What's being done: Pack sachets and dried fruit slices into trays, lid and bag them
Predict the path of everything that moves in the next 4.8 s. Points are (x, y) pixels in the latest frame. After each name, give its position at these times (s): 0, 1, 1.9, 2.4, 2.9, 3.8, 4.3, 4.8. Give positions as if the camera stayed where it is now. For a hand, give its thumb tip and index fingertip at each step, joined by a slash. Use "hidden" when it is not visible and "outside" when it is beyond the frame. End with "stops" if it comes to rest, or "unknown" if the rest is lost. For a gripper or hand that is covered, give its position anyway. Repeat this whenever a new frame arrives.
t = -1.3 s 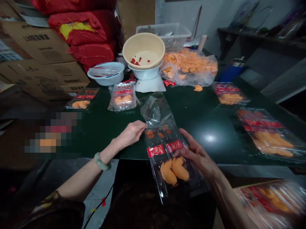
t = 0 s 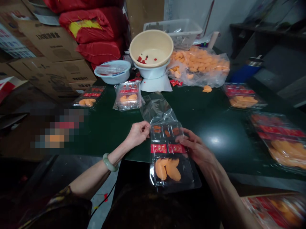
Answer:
clear tray of dried fruit and sachets: (171, 156) (171, 169) (167, 143) (166, 124) (157, 114) (167, 120) (139, 96) (127, 92)
clear plastic bag: (158, 111) (159, 113) (158, 113) (162, 113) (157, 114) (167, 120) (139, 96) (127, 93)
left hand: (150, 130)/(150, 131) (146, 126)/(149, 129) (150, 133)/(155, 133) (153, 133)/(157, 135) (152, 140)/(152, 143) (162, 123)/(158, 129) (125, 97)/(126, 99) (195, 105)/(194, 103)
right hand: (179, 139)/(180, 131) (174, 143)/(175, 127) (175, 129)/(177, 125) (174, 142)/(174, 137) (160, 132)/(163, 130) (171, 141)/(173, 148) (165, 124)/(161, 122) outside

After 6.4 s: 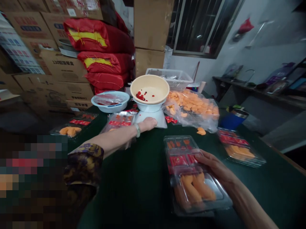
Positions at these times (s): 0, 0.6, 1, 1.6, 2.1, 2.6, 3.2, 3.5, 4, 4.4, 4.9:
clear tray of dried fruit and sachets: (192, 175) (170, 182) outside outside outside (136, 208) (136, 168) (140, 187) (126, 137) (122, 129) (117, 126)
clear plastic bag: hidden (165, 132) (160, 150) (162, 162) (150, 174) (140, 166) (137, 167) (141, 184) (127, 136) (122, 129) (117, 127)
clear tray of dried fruit and sachets: hidden (188, 181) (188, 181) (188, 181) (188, 181) (188, 181) (188, 181) (188, 181) (188, 181) (188, 181) (184, 176)
left hand: (153, 126)/(153, 128) (162, 139)/(156, 137) (155, 178)/(154, 183) (139, 190)/(132, 197) outside (111, 210)/(114, 213) (90, 214)/(93, 212) (131, 205)/(121, 214) (108, 148)/(105, 153) (125, 137)/(125, 129) (166, 167)/(170, 161)
right hand: (194, 155)/(191, 154) (172, 159)/(171, 156) (178, 216)/(175, 188) outside/(172, 215) outside/(170, 220) outside (125, 202)/(133, 206) outside outside (206, 172)/(205, 168) (190, 165)/(190, 169)

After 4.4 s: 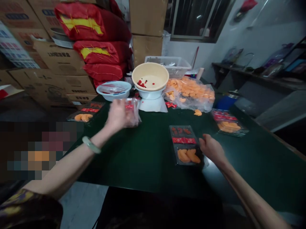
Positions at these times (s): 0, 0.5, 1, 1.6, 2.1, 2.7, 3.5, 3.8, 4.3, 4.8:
clear tray of dried fruit and sachets: (185, 145) (183, 142) (183, 138) (183, 181) (196, 227) outside outside outside outside (190, 217)
clear plastic bag: hidden hidden hidden (171, 126) (174, 140) (177, 145) (178, 143) (183, 145) (187, 138) (180, 155)
left hand: (135, 115)/(134, 109) (169, 138)/(172, 134) unknown
right hand: (200, 138)/(200, 136) (187, 135)/(188, 138) (188, 131)/(189, 136) (186, 157)/(184, 160) (198, 193)/(197, 195) (202, 207)/(200, 210) (212, 205)/(202, 181) (212, 201)/(203, 180) (208, 199)/(200, 175) (204, 200)/(200, 178)

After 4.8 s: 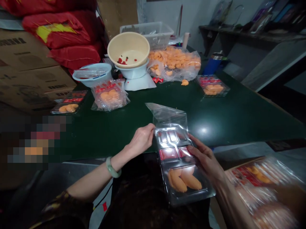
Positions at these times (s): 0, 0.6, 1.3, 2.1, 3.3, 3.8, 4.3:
clear tray of dried fruit and sachets: (180, 163) (163, 140) (157, 109) (160, 115) (115, 132) (120, 129) (120, 129)
clear plastic bag: (169, 122) (159, 117) (157, 108) (160, 115) (114, 135) (121, 130) (121, 130)
clear tray of dried fruit and sachets: (212, 85) (212, 85) (212, 85) (212, 85) (212, 85) (212, 85) (199, 103)
left hand: (153, 132)/(156, 132) (146, 131)/(147, 132) (144, 111)/(146, 111) (157, 118)/(159, 125) unknown
right hand: (188, 147)/(187, 135) (167, 160)/(163, 137) (158, 127)/(158, 115) (161, 130)/(164, 130) (127, 149)/(120, 143) (225, 75)/(227, 79) (206, 102)/(210, 108)

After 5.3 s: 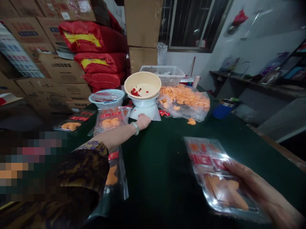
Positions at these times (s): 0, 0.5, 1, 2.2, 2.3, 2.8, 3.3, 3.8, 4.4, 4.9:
clear tray of dried fruit and sachets: (218, 175) (200, 179) outside outside outside outside (160, 185) (146, 149) (163, 149) (166, 150)
clear plastic bag: hidden hidden (159, 138) (164, 154) (167, 154) (166, 156) (159, 144) (145, 140) (165, 147) (167, 148)
left hand: (151, 124)/(149, 122) (152, 115)/(151, 113) (160, 163)/(156, 164) (149, 186)/(150, 186) (147, 180)/(145, 180) (146, 193)/(150, 190) (139, 173)/(147, 168) (134, 166)/(137, 166) (143, 178)/(146, 177) (137, 160)/(136, 161)
right hand: (222, 163)/(219, 162) (202, 165)/(202, 162) (179, 201)/(172, 194) outside/(182, 199) outside/(184, 199) (184, 223)/(188, 196) (164, 223)/(163, 195) (144, 174)/(147, 156) (154, 176)/(158, 171) (156, 164)/(159, 166)

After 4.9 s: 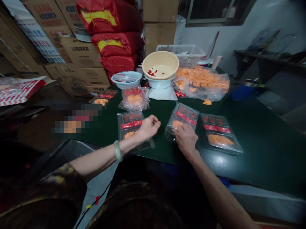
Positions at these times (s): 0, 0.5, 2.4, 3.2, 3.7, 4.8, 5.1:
clear tray of dried fruit and sachets: (183, 122) (184, 122) (134, 96) stops
clear plastic bag: (183, 122) (184, 123) (133, 96) stops
clear tray of dried fruit and sachets: (219, 133) (219, 133) (208, 124) (210, 178) (221, 207) (209, 160) (199, 145)
clear plastic bag: hidden hidden hidden (197, 120) (209, 136) (202, 129) (197, 122)
left hand: (161, 124)/(160, 125) (173, 121)/(169, 125) (167, 95)/(165, 94) (193, 136)/(187, 137) (206, 160)/(201, 163) (187, 141)/(188, 142) (181, 135)/(183, 137)
right hand: (175, 129)/(177, 132) (164, 140)/(167, 146) (212, 121)/(211, 121) (214, 159)/(208, 154) (234, 187)/(229, 166) (219, 151)/(220, 149) (200, 157)/(207, 139)

